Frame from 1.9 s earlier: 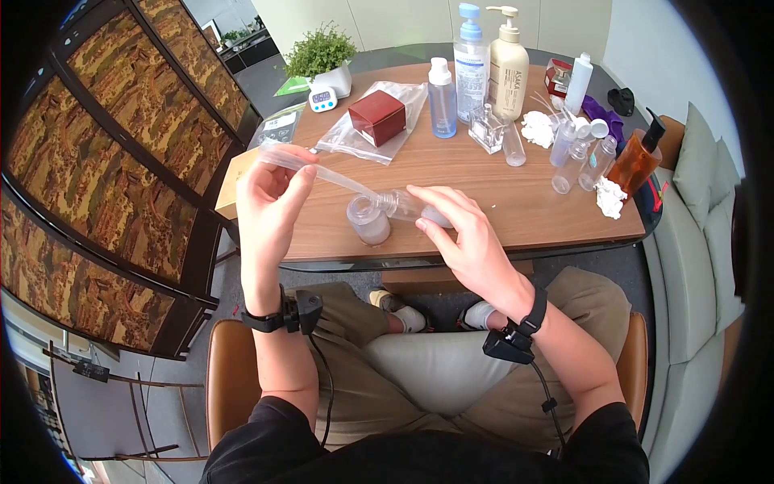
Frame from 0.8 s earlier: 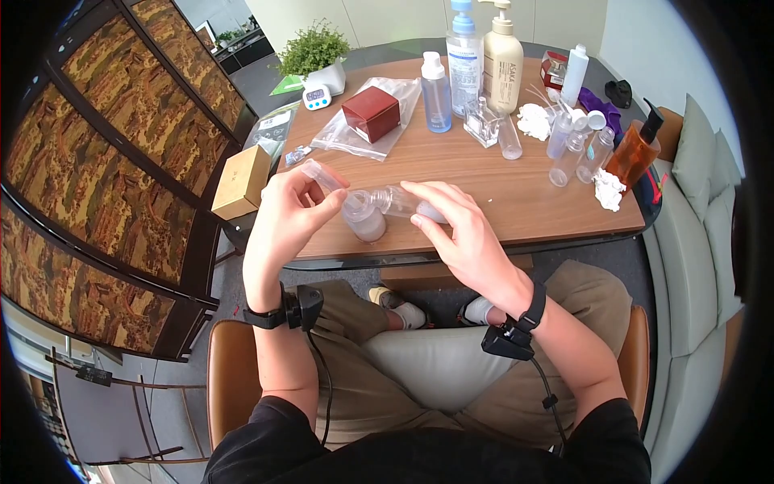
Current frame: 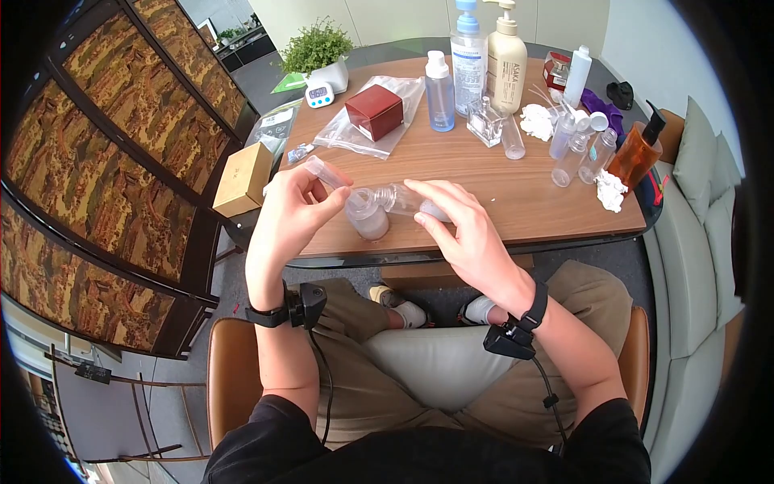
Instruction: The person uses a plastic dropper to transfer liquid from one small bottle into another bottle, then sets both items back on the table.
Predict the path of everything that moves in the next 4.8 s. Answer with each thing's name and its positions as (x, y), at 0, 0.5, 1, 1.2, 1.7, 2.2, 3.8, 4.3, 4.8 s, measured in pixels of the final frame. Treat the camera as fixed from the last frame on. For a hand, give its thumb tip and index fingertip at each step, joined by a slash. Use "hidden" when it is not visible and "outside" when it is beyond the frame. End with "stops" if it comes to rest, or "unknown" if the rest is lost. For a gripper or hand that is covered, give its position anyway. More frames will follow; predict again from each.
clear plastic dropper: (336, 186) (338, 186) (337, 186) (337, 186) (338, 186) (337, 186) (320, 170) (302, 175) (339, 187)
left hand: (346, 193)/(343, 186) (346, 192)/(344, 187) (345, 193)/(342, 187) (345, 193)/(342, 186) (346, 192)/(344, 186) (346, 193)/(343, 188) (313, 167)/(313, 158) (294, 171)/(297, 164) (345, 192)/(342, 186)

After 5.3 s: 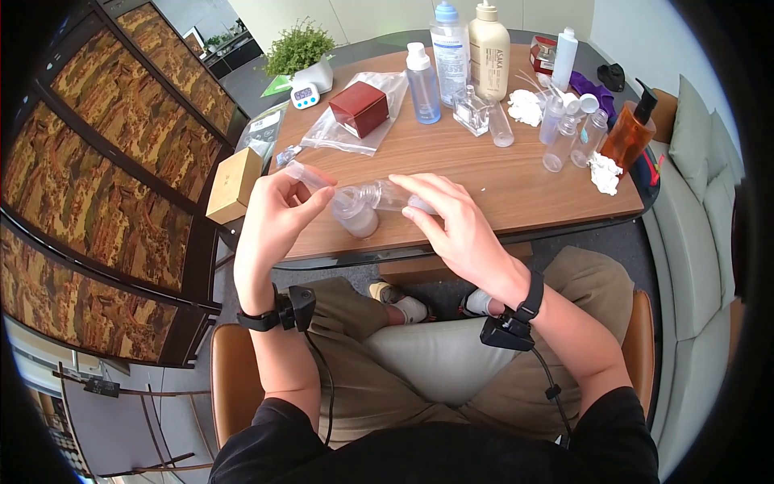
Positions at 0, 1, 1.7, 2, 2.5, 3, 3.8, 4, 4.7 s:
clear plastic dropper: (322, 186) (322, 185) (307, 172) (309, 172) (276, 170) (321, 185) stops
left hand: (331, 191)/(328, 186) (328, 191)/(326, 186) (298, 169)/(299, 158) (302, 170)/(304, 159) (264, 166)/(266, 159) (331, 190)/(328, 187) stops

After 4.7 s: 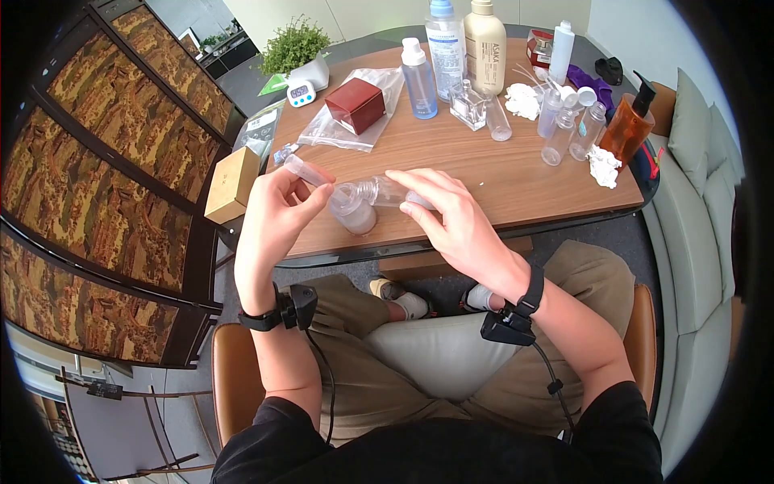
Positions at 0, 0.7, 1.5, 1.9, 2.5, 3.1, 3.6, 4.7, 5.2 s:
clear plastic dropper: (319, 181) (320, 183) (270, 168) (300, 168) (278, 168) (319, 183) stops
left hand: (329, 189)/(327, 184) (328, 189)/(326, 183) (261, 162)/(261, 156) (294, 165)/(291, 157) (268, 163)/(271, 157) (324, 186)/(324, 182) stops

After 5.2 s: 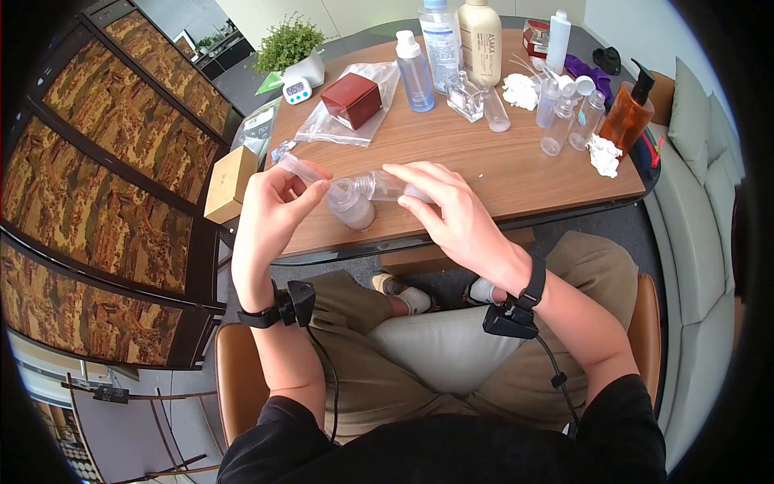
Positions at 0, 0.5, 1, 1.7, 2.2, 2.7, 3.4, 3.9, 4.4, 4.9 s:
clear plastic dropper: (316, 179) (315, 180) (273, 169) (302, 167) (286, 165) (284, 164) (311, 182) stops
left hand: (324, 184)/(324, 179) (322, 185)/(321, 179) (265, 161)/(268, 155) (292, 162)/(295, 156) (273, 157)/(278, 152) (270, 152)/(275, 151) (317, 180)/(312, 179) (327, 186)/(322, 184) stops

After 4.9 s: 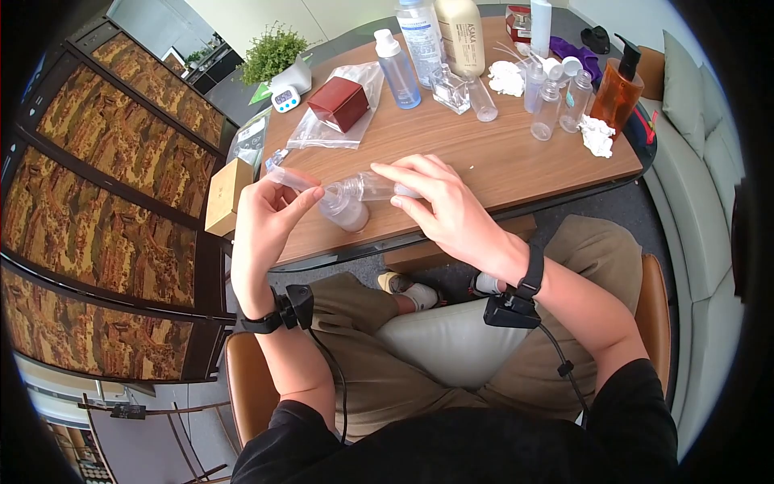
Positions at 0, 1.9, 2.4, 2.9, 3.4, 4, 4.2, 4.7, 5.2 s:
clear plastic dropper: (307, 189) hidden (308, 188) (308, 188) (305, 189) (257, 183) (277, 179) (283, 179) (262, 181)

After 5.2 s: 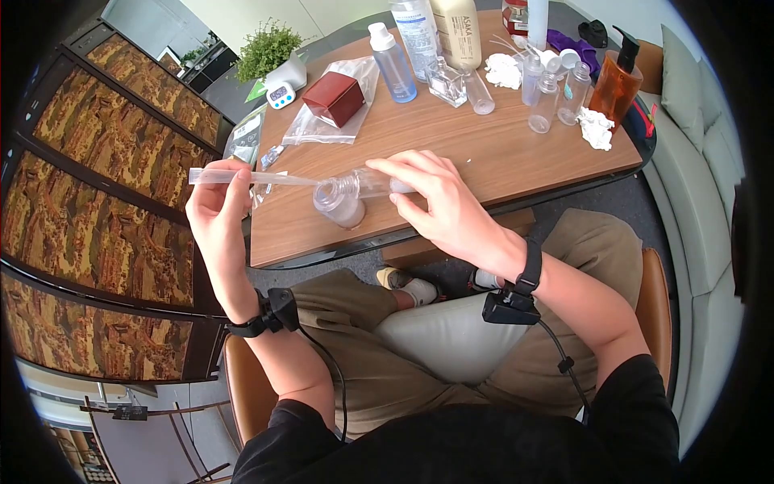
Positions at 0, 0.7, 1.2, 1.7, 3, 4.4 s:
clear plastic dropper: (255, 178) (301, 186) (303, 185) (303, 184) (303, 184) (285, 171)
left hand: (244, 167)/(247, 170) (313, 186)/(310, 186) (312, 186)/(308, 184) (313, 184)/(310, 184) (312, 184)/(309, 184) (282, 164)/(280, 163)

